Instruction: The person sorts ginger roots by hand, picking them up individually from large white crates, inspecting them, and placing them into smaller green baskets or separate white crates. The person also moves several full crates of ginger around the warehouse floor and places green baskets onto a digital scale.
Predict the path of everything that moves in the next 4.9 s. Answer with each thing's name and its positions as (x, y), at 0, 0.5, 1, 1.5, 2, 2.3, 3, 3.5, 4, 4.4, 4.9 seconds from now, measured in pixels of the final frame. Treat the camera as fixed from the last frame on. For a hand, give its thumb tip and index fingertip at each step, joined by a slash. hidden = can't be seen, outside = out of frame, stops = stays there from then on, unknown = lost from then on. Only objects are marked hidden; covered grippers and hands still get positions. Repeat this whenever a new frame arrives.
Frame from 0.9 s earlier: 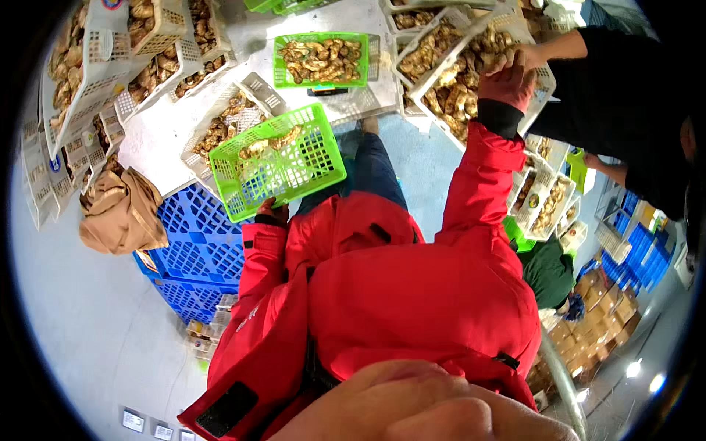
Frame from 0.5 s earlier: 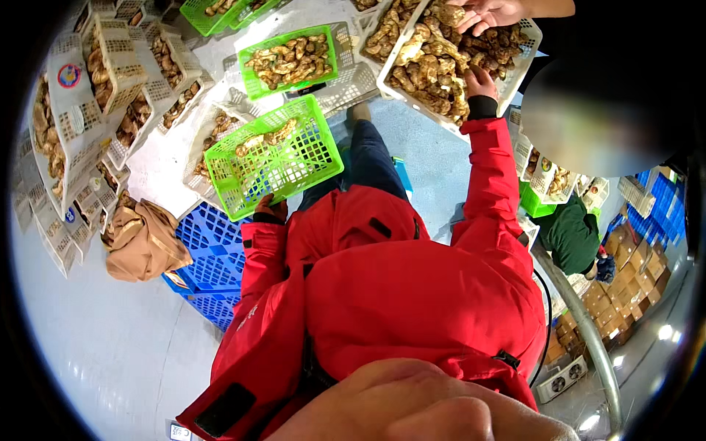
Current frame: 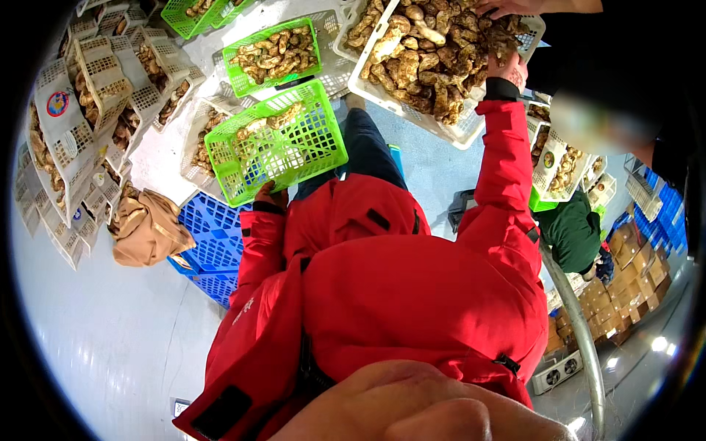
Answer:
green plastic basket: (276, 142) (279, 143) (280, 141) (277, 140) (281, 140) (285, 136) (275, 162) (264, 168) (260, 163) (253, 173) (252, 173)
ginger root with brown knob: (253, 127) (254, 124) (255, 123) (253, 120) (258, 120) (260, 116) (256, 155) (240, 155) (236, 151) (233, 159) (234, 159)
pale ginger root: (286, 115) (291, 114) (291, 113) (289, 113) (294, 113) (297, 108) (296, 119) (305, 57) hidden hidden hidden
left hand: (272, 184)/(275, 177) (273, 182)/(275, 179) (272, 178)/(274, 174) (270, 180)/(273, 177) (273, 178)/(276, 172) (276, 176)/(280, 173) (274, 196)/(279, 191) (261, 199)/(268, 197) stops
right hand: (494, 53)/(508, 47) (403, 60)/(408, 43) (445, 62)/(456, 45) (469, 58)/(461, 60) (397, 77)/(399, 71) (357, 88)/(355, 78) (294, 123)/(292, 117) (320, 75)/(312, 70) (300, 111)/(295, 112) (288, 130)/(291, 117) (286, 129)/(287, 123)

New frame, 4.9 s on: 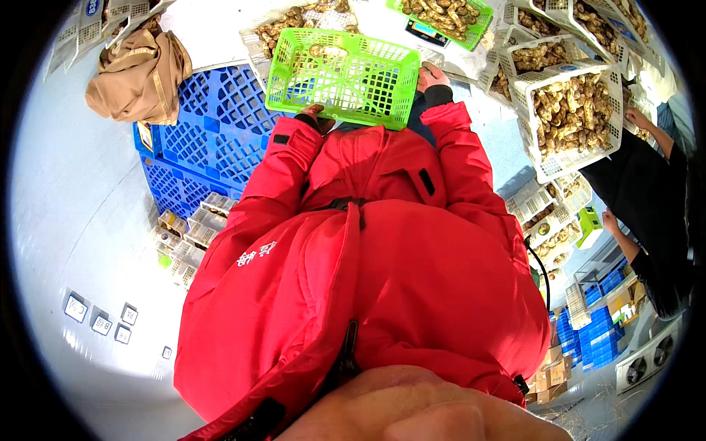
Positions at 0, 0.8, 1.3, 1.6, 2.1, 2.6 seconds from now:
green plastic basket: (342, 77) (340, 75) (354, 67) (350, 65) (413, 42) (371, 43)
ginger root with brown knob: (327, 52) (331, 46) (340, 40) (338, 36) (429, 21) (395, 63)
left hand: (324, 107)/(325, 109) (333, 117)/(329, 107) (339, 110)/(339, 110) (336, 115)/(338, 106) (378, 82)/(378, 77) (347, 88)/(351, 86)
right hand: (421, 66)/(420, 62) (395, 60)/(398, 49) (349, 52)/(365, 39) (349, 42)/(361, 36) (429, 39)/(432, 35) (556, 108)/(556, 98)

